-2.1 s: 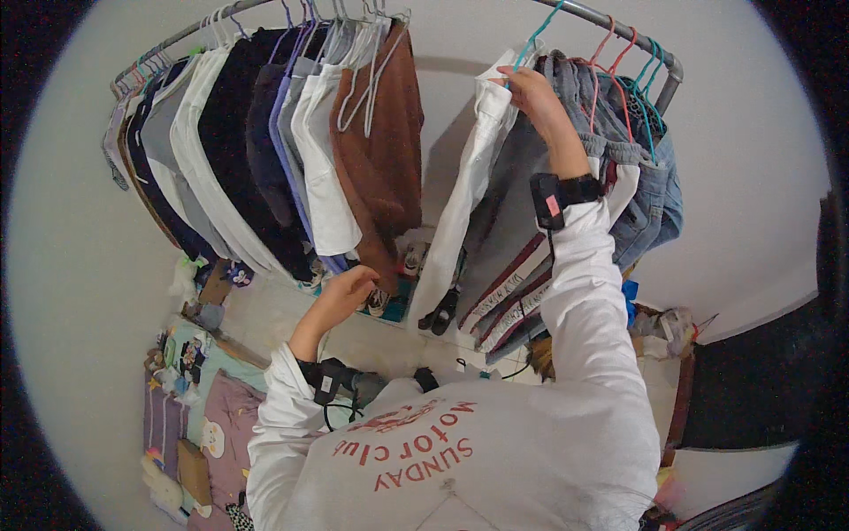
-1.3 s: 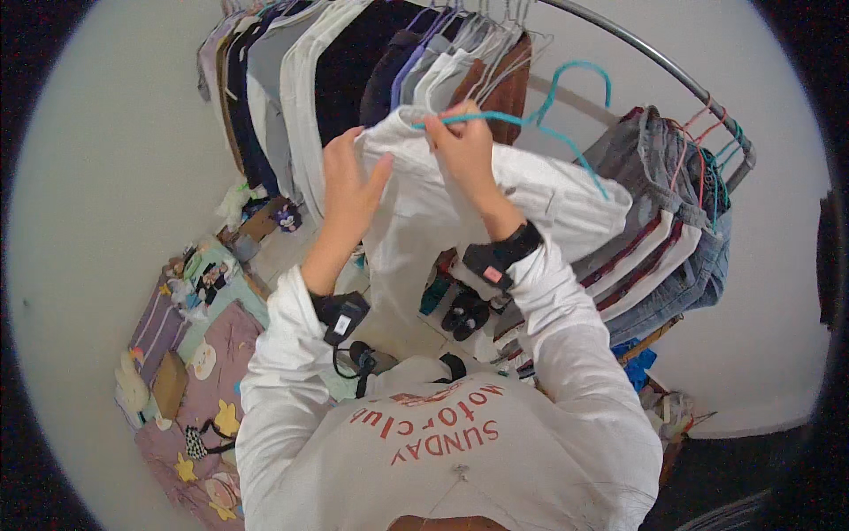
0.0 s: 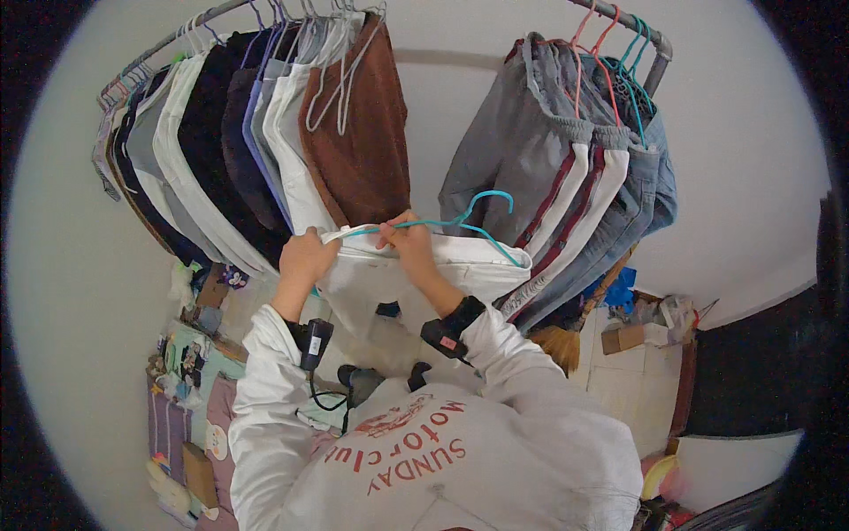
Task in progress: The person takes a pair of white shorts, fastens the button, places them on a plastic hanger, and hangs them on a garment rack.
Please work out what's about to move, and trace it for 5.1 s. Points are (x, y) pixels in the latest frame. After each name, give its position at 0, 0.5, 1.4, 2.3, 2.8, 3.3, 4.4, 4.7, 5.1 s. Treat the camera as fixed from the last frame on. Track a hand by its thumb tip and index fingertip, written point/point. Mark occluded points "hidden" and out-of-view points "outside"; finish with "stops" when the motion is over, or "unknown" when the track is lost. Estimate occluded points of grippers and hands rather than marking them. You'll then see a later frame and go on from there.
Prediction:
white pants: (398, 281) (392, 285) (373, 292) (367, 285) (356, 286) (345, 290) (343, 293) (342, 291) (346, 303)
teal plastic hanger: (458, 223) (437, 227) (394, 242) (374, 233) (409, 222) (446, 189) (451, 178) (454, 174) (418, 176)
left hand: (333, 238)/(317, 243) (324, 237)/(315, 244) (299, 243)/(291, 250) (315, 241)/(312, 242) (314, 252)/(309, 255) (291, 262)/(288, 262) (294, 271)/(291, 271) (309, 265)/(307, 265) (309, 264)/(307, 262)
right hand: (382, 225)/(389, 226) (415, 241)/(408, 239) (398, 248)/(400, 242) (360, 247)/(373, 239) (395, 211)/(411, 210) (470, 161)/(469, 182) (477, 165)/(466, 176) (483, 149)/(474, 173) (426, 159)/(443, 193)

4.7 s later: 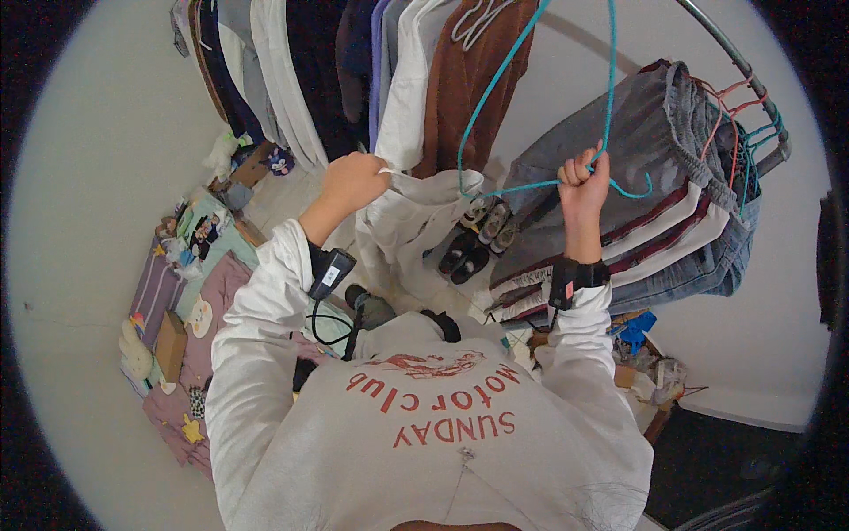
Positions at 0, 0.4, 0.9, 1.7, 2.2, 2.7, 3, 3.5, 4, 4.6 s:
white pants: (409, 215) (410, 229) (402, 225) (383, 192) (388, 195) (384, 202) (368, 193) (365, 195) (377, 206) (411, 246)
teal plastic hanger: (570, 153) (541, 137) (513, 131) (466, 152) (463, 152) (508, 136) (498, 153) (495, 161) (460, 167) (470, 176)
left hand: (386, 176)/(381, 175) (389, 174)/(386, 172) (376, 126)/(372, 129) (290, 111)/(289, 107) (281, 106)/(283, 104) (300, 113)/(302, 109) (315, 127)/(316, 121) (313, 128)/(314, 121) (386, 125)/(376, 125) (418, 170)/(403, 167)
right hand: (606, 144)/(590, 161) (556, 125)/(557, 165) (528, 127)/(523, 151) (484, 145)/(483, 168) (473, 142)/(479, 170) (554, 123)/(538, 146) (507, 149)/(516, 168) (508, 154)/(518, 173) (436, 163)/(446, 177) (455, 177)/(455, 182)

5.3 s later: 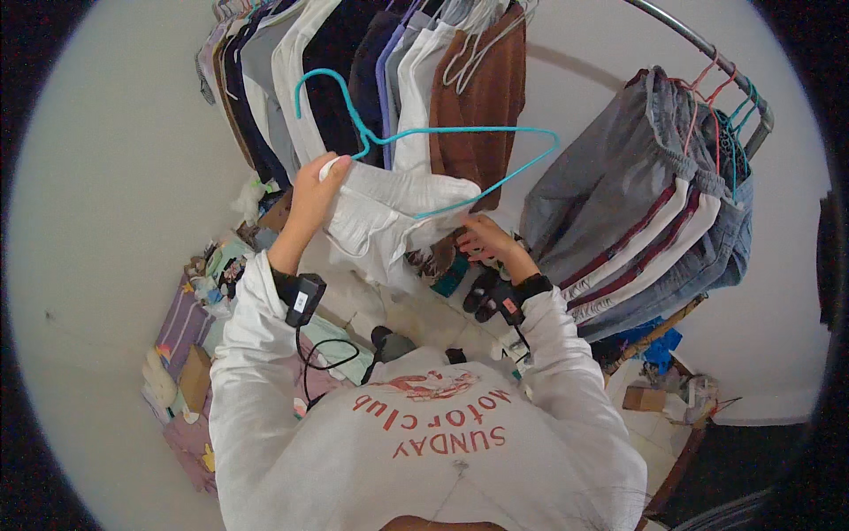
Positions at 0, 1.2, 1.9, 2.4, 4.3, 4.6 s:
white pants: (391, 223) (409, 260) (412, 247) (413, 253) (429, 236) (463, 236)
teal plastic hanger: (378, 142) (375, 237) (395, 200) (385, 183) (498, 160) (549, 162)
left hand: (349, 166)/(343, 179) (353, 246)/(346, 262) (368, 207)/(356, 212) (366, 184)/(352, 192) (344, 182)/(338, 173) (345, 195)/(347, 189)
right hand: (464, 219)/(465, 226) (503, 179)/(510, 171) (482, 181)/(482, 166) (487, 204)/(490, 198) (522, 175)/(529, 188) (566, 181)/(573, 195)

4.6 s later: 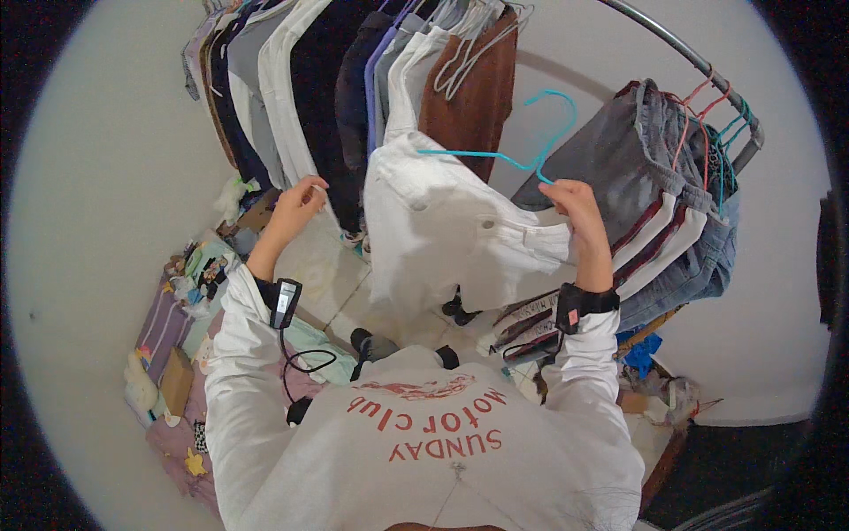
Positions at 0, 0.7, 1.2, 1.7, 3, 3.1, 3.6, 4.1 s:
white pants: (444, 242) (518, 269) (552, 258) (590, 160) (597, 177) (593, 179) (593, 179) (604, 183)
teal plastic hanger: (533, 169) (596, 236) (606, 180) (665, 75) (655, 85) stops
left hand: (325, 198)/(327, 192) (387, 210)/(391, 209) (403, 213)/(407, 211) (352, 217)/(357, 215) (373, 235)/(378, 234) (372, 240)/(378, 238) (373, 237)/(380, 236) (397, 243)/(404, 243)
right hand: (550, 188)/(556, 202) (607, 271)/(596, 267) (601, 214)/(591, 199) (658, 87)/(647, 79) (649, 131)/(654, 122) (649, 130)/(655, 121) (632, 159)/(648, 143) (633, 212)/(639, 216)

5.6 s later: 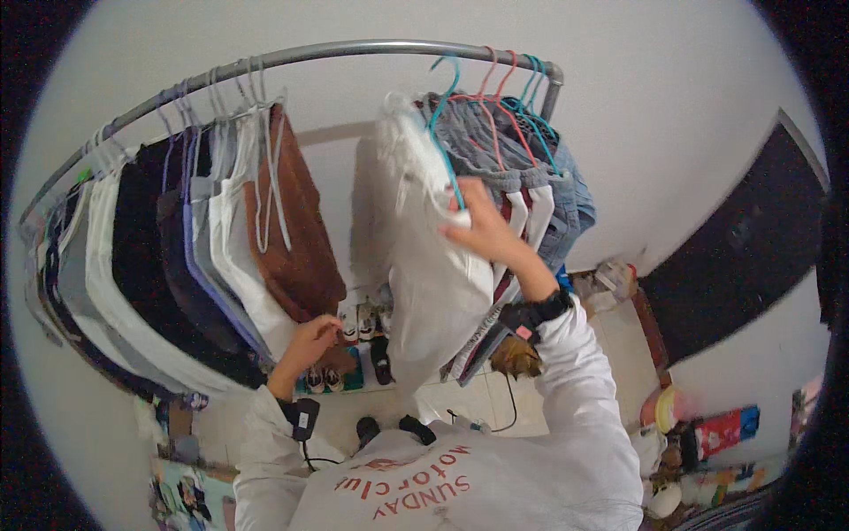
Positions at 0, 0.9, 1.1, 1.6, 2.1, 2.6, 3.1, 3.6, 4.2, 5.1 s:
white pants: (431, 252) (548, 388) (560, 387) (540, 352) (492, 316) (468, 237) (466, 223) (486, 222) (501, 210) (494, 247)
teal plastic hanger: (435, 130) (596, 339) (599, 338) (574, 315) (525, 246) (502, 104) (493, 106) stops
gray striped track pants on pink hangers: (504, 206) (458, 226) (465, 220) (432, 230) (368, 246) (376, 221) (382, 238) (402, 232) (438, 225) (436, 225)
left hand: (340, 328)/(345, 324) (540, 171)/(513, 139) (537, 171)/(505, 142) (453, 164)/(450, 155) (367, 168)/(362, 165) (373, 168)/(371, 159) (388, 201)/(376, 167) (428, 204)/(421, 166) (491, 202)/(481, 172) (453, 284)/(439, 259)
right hand: (447, 231)/(450, 200) (591, 411)/(605, 401) (594, 404)/(607, 396) (583, 365)/(592, 358) (545, 305)/(551, 294) (512, 155)/(511, 162) (503, 166)/(514, 156) (521, 201)/(531, 199) (503, 213)/(513, 205) (461, 304)/(470, 304)

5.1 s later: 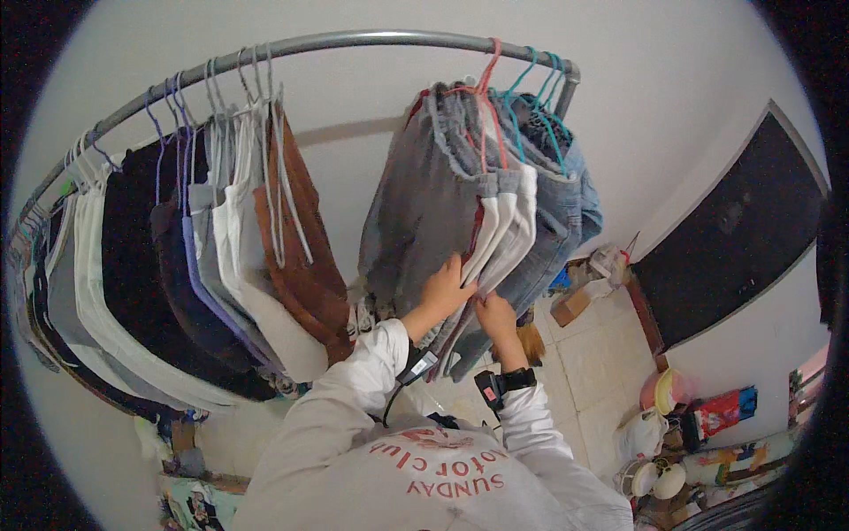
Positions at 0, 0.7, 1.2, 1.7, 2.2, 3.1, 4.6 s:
left hand: (473, 280)/(457, 255) (415, 297)/(408, 299) (369, 324)/(364, 320) (318, 420)/(311, 413) (289, 463)/(282, 458) outside outside
right hand: (480, 300)/(488, 299) (418, 304)/(421, 295) (397, 307)/(398, 305) (354, 388)/(348, 383) (324, 391)/(319, 387) (309, 504)/(306, 505) (417, 481)/(414, 482)

